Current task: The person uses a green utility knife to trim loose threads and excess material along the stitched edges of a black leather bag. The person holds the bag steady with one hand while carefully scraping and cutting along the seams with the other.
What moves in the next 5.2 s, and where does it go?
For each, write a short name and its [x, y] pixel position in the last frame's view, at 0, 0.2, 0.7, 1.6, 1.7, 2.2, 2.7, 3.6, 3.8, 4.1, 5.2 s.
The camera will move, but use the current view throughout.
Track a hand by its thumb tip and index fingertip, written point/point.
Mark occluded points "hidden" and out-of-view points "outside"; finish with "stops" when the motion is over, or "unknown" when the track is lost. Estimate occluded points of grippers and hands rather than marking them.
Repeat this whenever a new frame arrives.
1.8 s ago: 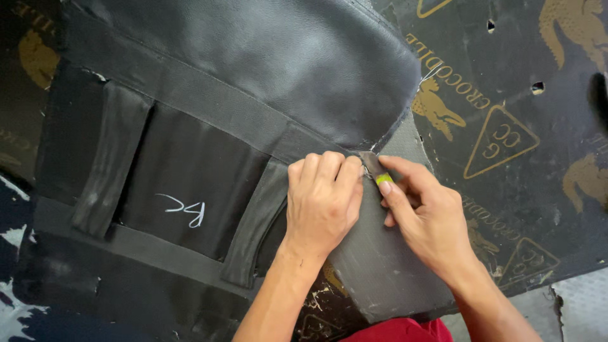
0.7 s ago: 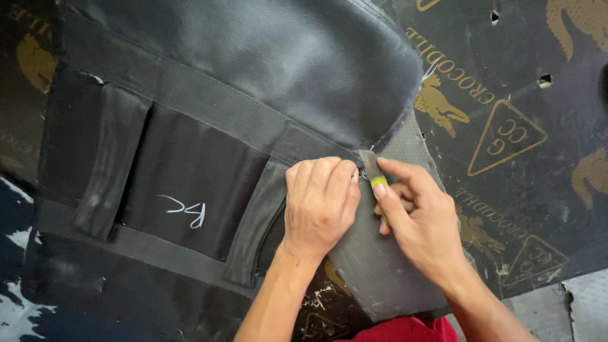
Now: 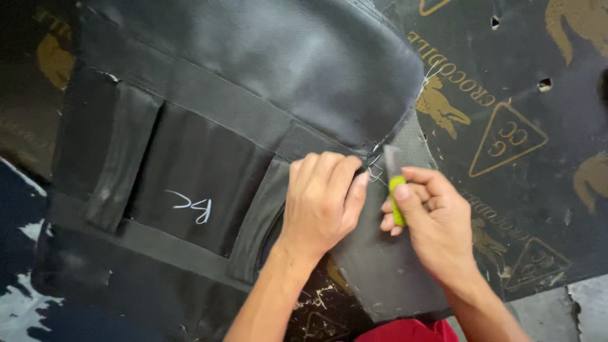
green utility knife: [396, 182] [408, 187] [423, 182] [412, 163] [410, 161] [412, 163] [414, 169] [404, 153] [398, 155] [394, 156] [403, 160]
black leather bag panel: [217, 141] [220, 139] [221, 141] [231, 85] [230, 85] [229, 87] [232, 82] [231, 101] stops
left hand: [363, 174]/[358, 160] [366, 140]/[376, 122] [407, 110]/[415, 74] [442, 27]/[428, 13] [443, 29]/[428, 15] [442, 24]/[425, 17] [433, 19]/outside [378, 128]/[373, 115] stops
right hand: [399, 187]/[398, 173] [411, 189]/[410, 180] [425, 186]/[427, 174] [413, 172]/[423, 150] [414, 172]/[423, 151] [411, 171]/[417, 150] [415, 178]/[419, 158] [405, 173]/[420, 137] [398, 177]/[413, 140] [391, 181]/[406, 143] [397, 181]/[419, 148]

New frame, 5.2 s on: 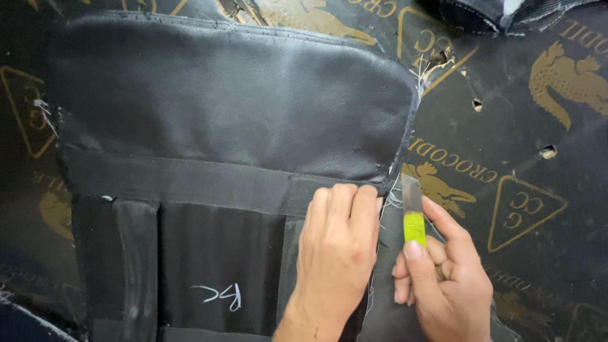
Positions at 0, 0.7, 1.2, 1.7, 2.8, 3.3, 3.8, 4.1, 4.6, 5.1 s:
green utility knife: [413, 222] [396, 237] [389, 238] [382, 231] [429, 228] [386, 209] [386, 207] [384, 209] [386, 228] [442, 198]
left hand: [378, 209]/[372, 197] [377, 205]/[371, 200] [374, 203]/[370, 197] [374, 205]/[371, 201] [386, 194]/[373, 195] [376, 197]/[370, 197] [374, 199]/[370, 192] [374, 199]/[370, 192] [373, 198]/[370, 189] [383, 190]/[376, 187]
right hand: [411, 248]/[427, 206] [393, 261]/[413, 218] [384, 260]/[410, 217] [377, 252]/[398, 207] [424, 248]/[428, 226] [385, 237]/[402, 191] [384, 237]/[400, 192] [383, 238]/[400, 194] [384, 252]/[403, 209] [409, 209]/[415, 199]

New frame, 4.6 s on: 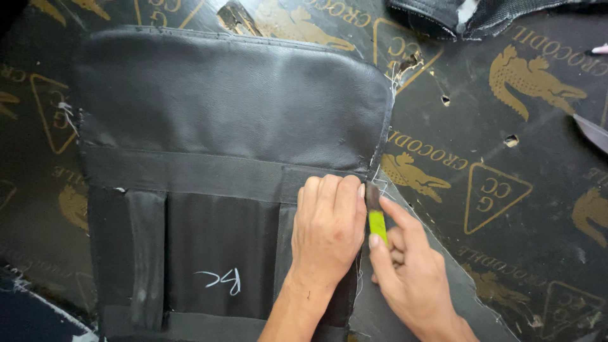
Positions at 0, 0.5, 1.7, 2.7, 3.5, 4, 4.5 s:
green utility knife: [376, 220] [425, 189] [404, 177] [379, 207] [378, 222] [376, 213] [372, 210]
right hand: [375, 243]/[391, 202] [395, 200]/[401, 192] [373, 187]/[377, 180] [381, 221]/[386, 187] [381, 237]/[386, 202] [382, 229]/[387, 194] [372, 221]/[384, 186]

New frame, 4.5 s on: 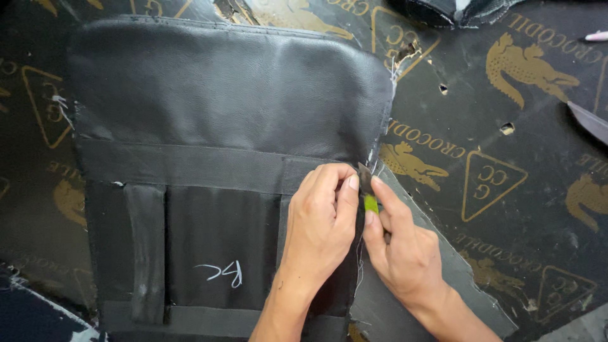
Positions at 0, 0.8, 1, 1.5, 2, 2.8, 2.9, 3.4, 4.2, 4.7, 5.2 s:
green utility knife: [370, 200] [390, 172] [390, 179] [391, 168] [416, 167] [362, 186] [362, 185] [360, 183] [356, 190] [363, 189] [349, 138]
black leather bag panel: [226, 191] [227, 190] [226, 190] [228, 189] [229, 184] [227, 185] [226, 185] [225, 185] [225, 186] [226, 185] [215, 164]
left hand: [352, 179]/[349, 177] [347, 176]/[344, 178] [340, 176]/[340, 179] [361, 180]/[343, 181] [349, 157]/[343, 158] [350, 159]/[346, 161] [349, 158]/[346, 162] [351, 156]/[345, 164] [345, 155]/[341, 159] [344, 154]/[339, 157] [329, 108]/[325, 110]
right hand: [370, 212]/[382, 177] [365, 184]/[370, 179] [359, 173]/[358, 177] [365, 174]/[368, 184] [412, 157]/[393, 154] [361, 184]/[369, 197] [361, 183]/[370, 196] [357, 183]/[369, 198] [358, 187]/[367, 203] [362, 189]/[368, 206] [352, 131]/[355, 152]

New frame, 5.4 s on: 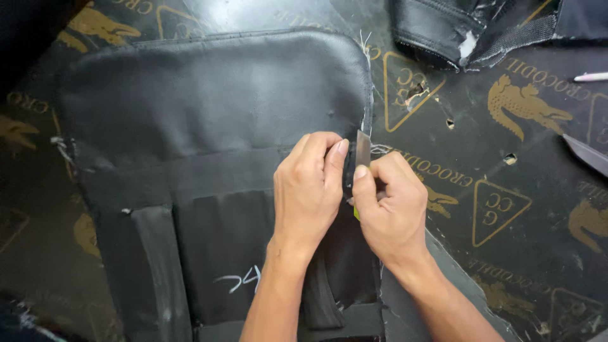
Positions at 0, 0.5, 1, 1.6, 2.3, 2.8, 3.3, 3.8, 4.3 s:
green utility knife: [361, 171] [359, 173] [355, 174] [395, 163] [411, 139] [381, 186] [405, 206] [453, 239] [390, 225]
black leather bag panel: [230, 195] [232, 195] [232, 195] [236, 200] [235, 198] [243, 226] [252, 233] stops
left hand: [341, 142]/[337, 145] [343, 142]/[339, 146] [337, 144]/[335, 146] [340, 143]/[337, 142] [379, 155]/[340, 140] [358, 208]/[348, 203] [357, 215]/[353, 214] [375, 226]/[369, 226] [363, 210]/[357, 212]
right hand: [361, 168]/[367, 181] [359, 171]/[367, 184] [352, 171]/[365, 184] [398, 157]/[391, 157] [388, 142]/[396, 127] [360, 194]/[367, 202] [380, 210]/[388, 223] [453, 209]/[425, 200] [391, 230]/[392, 212]

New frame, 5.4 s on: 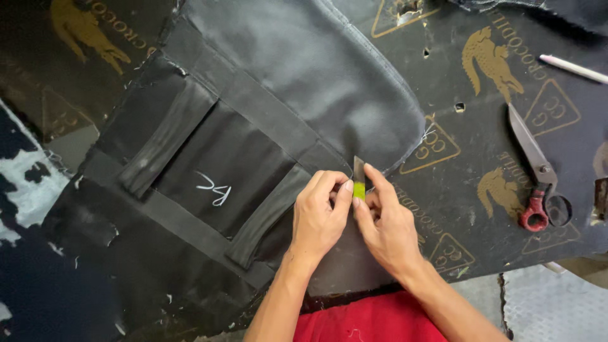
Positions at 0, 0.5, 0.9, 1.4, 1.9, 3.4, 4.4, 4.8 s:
green utility knife: [359, 187] [357, 204] [356, 187] [352, 221] [356, 183] [353, 188] [352, 180] [351, 193]
right hand: [357, 202]/[372, 165] [355, 216]/[370, 182] [356, 203]/[367, 168] [353, 235]/[358, 199] [353, 199]/[365, 166] [353, 200]/[364, 171] [351, 191]/[360, 163] [351, 205]/[361, 175]

